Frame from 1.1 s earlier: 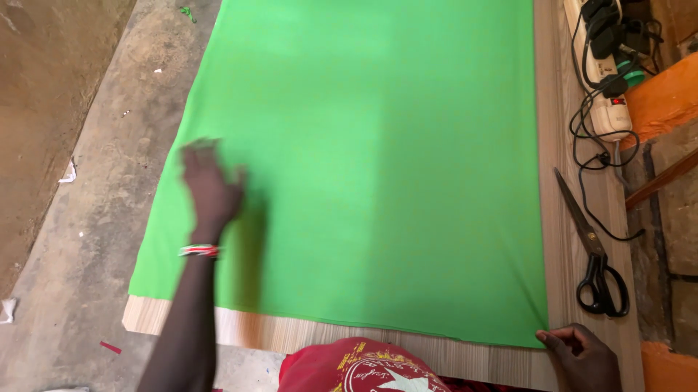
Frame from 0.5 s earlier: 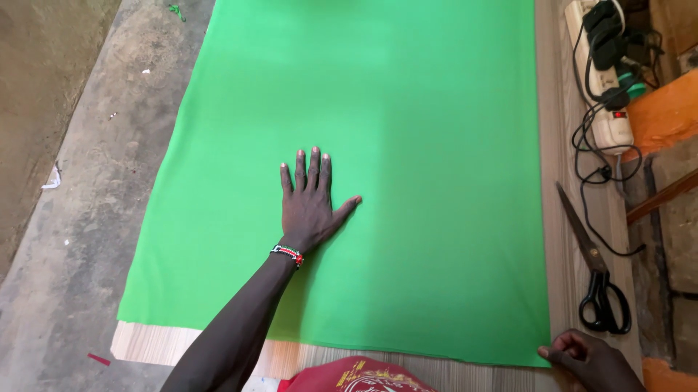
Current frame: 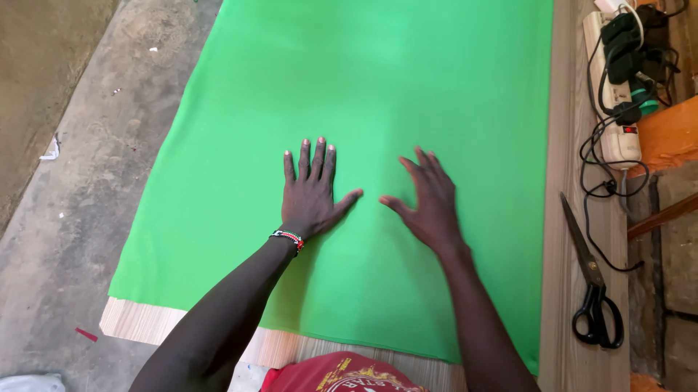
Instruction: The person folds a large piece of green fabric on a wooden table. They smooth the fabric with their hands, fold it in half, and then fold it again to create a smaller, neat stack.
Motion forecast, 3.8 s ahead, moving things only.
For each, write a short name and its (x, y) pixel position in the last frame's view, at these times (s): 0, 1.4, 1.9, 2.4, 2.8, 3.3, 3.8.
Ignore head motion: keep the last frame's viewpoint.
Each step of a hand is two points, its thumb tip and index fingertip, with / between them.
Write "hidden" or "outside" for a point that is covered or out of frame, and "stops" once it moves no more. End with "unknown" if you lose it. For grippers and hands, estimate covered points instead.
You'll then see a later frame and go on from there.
right hand: (387, 201)/(406, 167) (410, 201)/(444, 172) (456, 259)/(501, 237) (474, 327)/(527, 306) (490, 367)/(542, 346) (465, 231)/(492, 216) (464, 172)/(490, 150)

